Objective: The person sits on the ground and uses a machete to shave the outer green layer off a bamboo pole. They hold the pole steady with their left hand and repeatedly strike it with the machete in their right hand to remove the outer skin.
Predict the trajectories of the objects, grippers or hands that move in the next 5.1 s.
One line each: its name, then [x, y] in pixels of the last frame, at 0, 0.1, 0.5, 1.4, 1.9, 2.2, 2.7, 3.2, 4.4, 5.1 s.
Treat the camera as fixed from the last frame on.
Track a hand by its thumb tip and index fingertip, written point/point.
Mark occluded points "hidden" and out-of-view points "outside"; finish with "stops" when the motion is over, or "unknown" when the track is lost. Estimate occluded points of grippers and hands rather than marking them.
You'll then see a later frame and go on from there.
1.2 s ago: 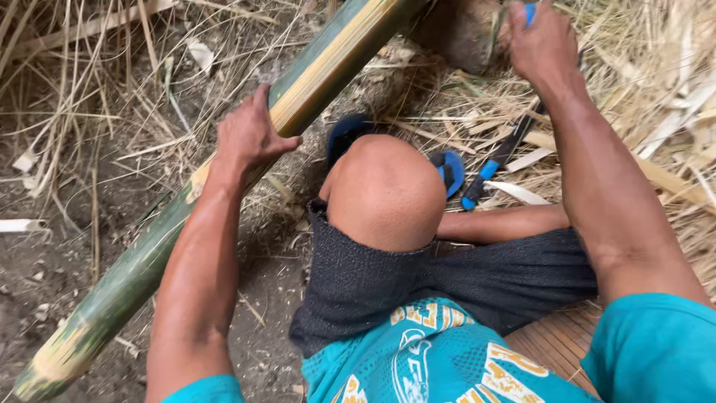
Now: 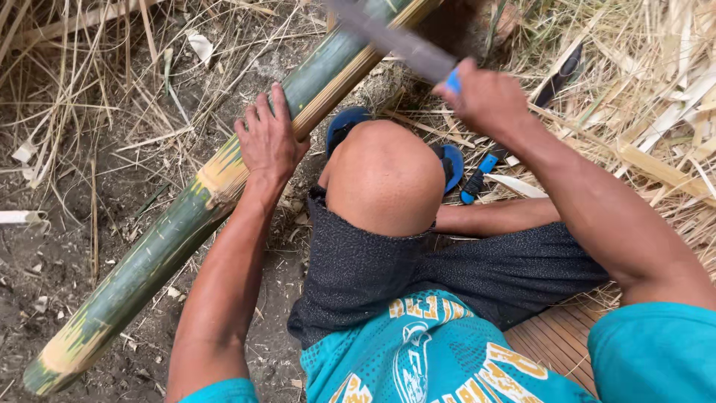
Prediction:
green bamboo pole: [222, 179] [224, 174] [231, 178] [220, 167] [229, 154] [226, 154] [235, 160] [250, 157] [229, 161] [237, 168]
machete with blue handle: [405, 47] [391, 70] [380, 79] [548, 17] [473, 33] [462, 37] [500, 28] [514, 30] [392, 80] [564, 22]
left hand: [305, 144]/[273, 83] [305, 144]/[274, 84] [298, 129]/[280, 88] [310, 138]/[277, 83] [283, 132]/[256, 86] [281, 125]/[250, 71] [287, 130]/[248, 74] [299, 132]/[262, 76] [318, 138]/[276, 76] [329, 137]/[286, 86]
right hand: [451, 90]/[481, 82] [457, 83]/[492, 70] [450, 96]/[482, 80] [533, 31]/[531, 65] [472, 74]/[491, 78] [451, 64]/[470, 64] [481, 32]/[495, 34] [491, 25]/[505, 41] [459, 87]/[479, 84] [536, 13]/[540, 34]

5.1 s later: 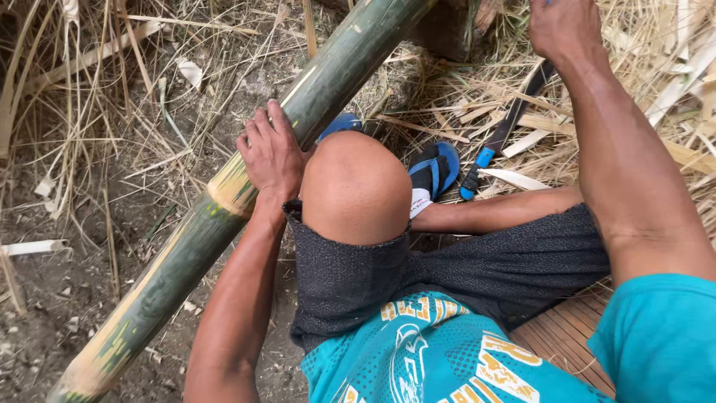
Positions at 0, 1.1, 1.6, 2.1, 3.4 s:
green bamboo pole: [233, 185] [202, 145] [252, 89] [259, 85] [241, 180]
machete with blue handle: [547, 3] [461, 70] [469, 48] [467, 47] [454, 55]
left hand: [319, 146]/[269, 101] [313, 100]/[263, 31] outside/[288, 4] outside [236, 243]/[199, 187]
right hand: outside/[525, 19] [462, 96]/[443, 119] [458, 106]/[443, 125] [449, 110]/[438, 126] [439, 104]/[442, 107]

